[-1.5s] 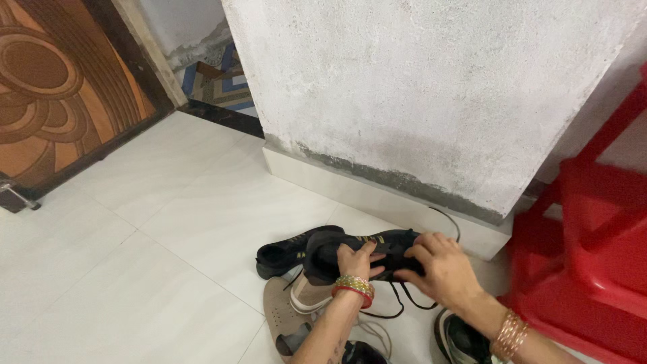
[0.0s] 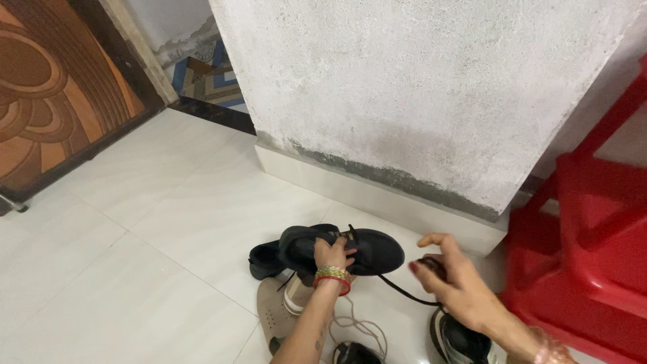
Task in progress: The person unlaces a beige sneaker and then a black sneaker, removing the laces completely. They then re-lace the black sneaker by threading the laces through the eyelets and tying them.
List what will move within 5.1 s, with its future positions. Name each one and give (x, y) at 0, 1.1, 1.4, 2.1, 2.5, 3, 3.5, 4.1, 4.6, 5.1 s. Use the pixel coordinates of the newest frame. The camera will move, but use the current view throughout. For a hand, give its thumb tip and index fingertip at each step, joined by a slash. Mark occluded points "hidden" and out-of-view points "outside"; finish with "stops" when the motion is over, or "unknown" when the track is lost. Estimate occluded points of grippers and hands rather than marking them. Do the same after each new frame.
black sneaker with gold stripes: (344, 251) (365, 260) (374, 268) (383, 274) (390, 285) (396, 299) (382, 285) (387, 293) stops
black shoelace: (410, 292) (402, 332) (416, 333) (434, 309) (442, 282) (427, 295) (417, 292) (421, 312) (417, 313) (414, 314)
beige perforated sneaker: (299, 293) (299, 293) (299, 293) (299, 293) (299, 293) (299, 293) (299, 293) (299, 293) (299, 293) (311, 279)
left hand: (343, 236)/(337, 238) (364, 245)/(355, 248) (372, 248)/(363, 249) (386, 255)/(379, 251) (399, 271)/(388, 261) (398, 303)/(404, 293) (397, 305)/(391, 294) (374, 280)/(378, 275) (371, 269)/(377, 264) (366, 264)/(364, 256)
right hand: (420, 269)/(424, 253) (393, 289)/(396, 287) (403, 307)/(406, 302) (441, 305)/(440, 299) (461, 281)/(447, 295) (425, 259)/(417, 266) (420, 266)/(411, 277) (415, 278)/(416, 287) (420, 274)/(424, 245) (416, 279)/(408, 271)

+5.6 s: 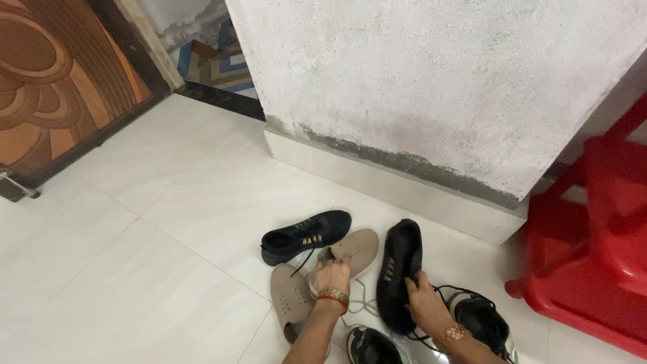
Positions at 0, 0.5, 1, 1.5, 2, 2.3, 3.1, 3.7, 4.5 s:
black sneaker with gold stripes: (399, 276) (395, 217) stops
black sneaker with gold stripes: (305, 236) (305, 236) (305, 236) (305, 233) (307, 237) (315, 231) (407, 240) (414, 252) (402, 252)
black shoelace: (446, 291) (431, 278) (368, 297) (378, 296) stops
beige perforated sneaker: (345, 260) (353, 242) (353, 229) (360, 219) stops
grey-green striped running shoe: (376, 348) (376, 348) (376, 348) (378, 336) (420, 320) (425, 319) (433, 329) stops
black shoelace: (305, 227) (305, 227) (305, 227) (303, 224) (309, 228) (318, 231) (392, 242) (410, 240) (404, 260)
left hand: (343, 271)/(346, 262) (363, 267)/(370, 263) (341, 245)/(342, 236) (308, 249)/(300, 238) (308, 239)/(294, 246) (310, 234)/(302, 237) (380, 251)/(379, 235) (392, 256)/(391, 235) (381, 255)/(380, 235)
right hand: (408, 307)/(407, 277) (434, 306)/(437, 294) (390, 304)/(382, 274) (391, 332)/(380, 319) (437, 320)/(432, 293) (450, 332)/(443, 300) (399, 255)/(399, 241) (427, 235)/(419, 231) (426, 246)/(421, 251)

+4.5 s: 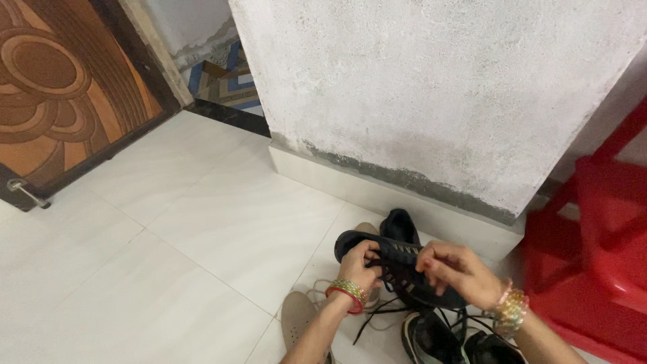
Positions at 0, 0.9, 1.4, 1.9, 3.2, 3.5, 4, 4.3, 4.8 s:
black sneaker with gold stripes: (402, 267) (406, 280) (406, 277) (414, 294) (400, 286) (385, 259) (405, 252) (400, 263) (403, 253)
black shoelace: (403, 273) (410, 262) (390, 267) (395, 275) (410, 245) (382, 248) (391, 252) (388, 273) (380, 282)
left hand: (382, 270)/(382, 250) (389, 277)/(383, 256) (388, 274)/(383, 251) (395, 282)/(393, 253) (377, 261)/(382, 269) (364, 251)/(370, 259) (377, 269)/(386, 251) (376, 270)/(383, 258) (359, 249)/(381, 261)
right hand: (425, 261)/(420, 266) (440, 248)/(440, 259) (404, 266)/(394, 254) (410, 256)/(411, 247) (447, 208)/(444, 199) (431, 256)/(423, 277) (395, 260)/(394, 250) (390, 269)/(394, 263) (390, 275)/(392, 266)

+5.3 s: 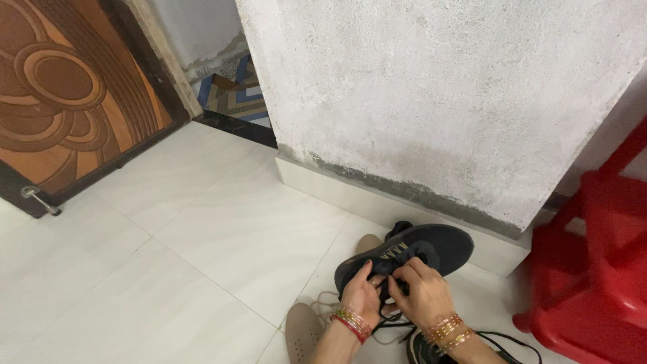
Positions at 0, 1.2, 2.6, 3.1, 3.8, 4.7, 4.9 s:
black sneaker with gold stripes: (405, 259) (417, 260) (404, 267) (392, 255) (403, 250) (373, 239) (392, 247)
black shoelace: (389, 282) (387, 291) (396, 288) (392, 294) (389, 250) (380, 269) (394, 272)
left hand: (367, 262)/(386, 265) (369, 250)/(378, 258) (369, 256)/(373, 262) (357, 249)/(369, 252) (371, 229)/(374, 238) (346, 238)/(351, 243) (358, 243)/(362, 248)
right hand: (391, 279)/(397, 276) (399, 293)/(407, 292) (416, 308)/(415, 295) (414, 339)/(413, 324) (381, 270)/(401, 263) (402, 340)/(403, 338) (405, 280)/(404, 271)

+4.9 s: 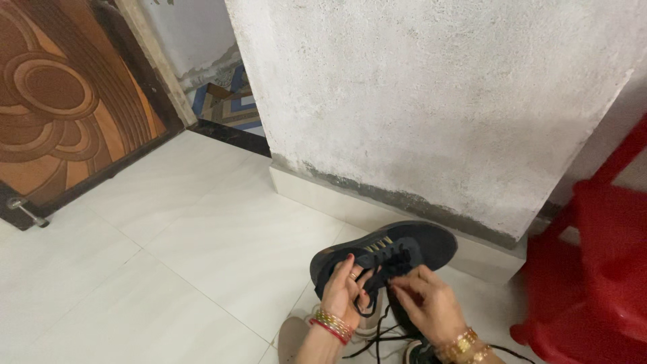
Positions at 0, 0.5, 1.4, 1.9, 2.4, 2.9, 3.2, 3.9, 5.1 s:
black sneaker with gold stripes: (384, 260) (391, 271) (409, 290) (440, 288) (428, 274) (417, 271) (423, 274) (410, 273) (408, 273)
black shoelace: (386, 285) (388, 297) (392, 307) (413, 282) (411, 282) (409, 282) (408, 282) (401, 294) (390, 302)
left hand: (350, 255)/(355, 260) (371, 269)/(368, 273) (382, 273)/(381, 282) (397, 311)/(386, 311) (397, 264)/(403, 271) (386, 261)/(385, 264) (387, 261)/(388, 264) (382, 255)/(380, 263) (374, 253)/(372, 262)
right hand: (397, 294)/(397, 284) (397, 283)/(403, 270) (410, 302)/(409, 282) (424, 285)/(424, 278) (420, 279)/(422, 277) (415, 279)/(419, 277) (418, 281)/(417, 271) (415, 288)/(413, 289) (409, 302)/(407, 301)

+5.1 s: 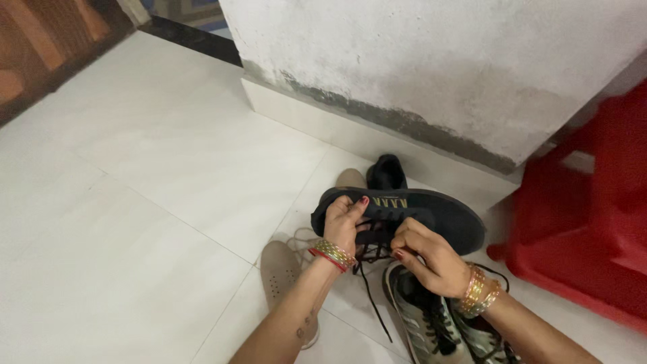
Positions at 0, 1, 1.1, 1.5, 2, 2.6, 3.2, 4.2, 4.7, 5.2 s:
black sneaker with gold stripes: (399, 219) (386, 228) (387, 229) (384, 230) (384, 228) (392, 235) (390, 233) (390, 236) (380, 226) (385, 230)
black shoelace: (378, 253) (376, 261) stops
left hand: (363, 197)/(361, 207) (364, 216)/(360, 222) (363, 216)/(359, 225) (366, 216)/(362, 222) (365, 216)/(362, 222) (362, 219)/(361, 227) (368, 222)/(364, 224) (350, 212)/(351, 220) (349, 213)/(348, 221) (359, 215)/(357, 225)
right hand: (399, 253)/(397, 252) (387, 246)/(388, 241) (391, 248)/(391, 245) (390, 252)/(390, 248) (381, 244)/(384, 240) (391, 265)/(394, 263) (380, 248)/(388, 244) (391, 305)/(401, 302) (384, 250)/(381, 239) (371, 249)/(382, 238)

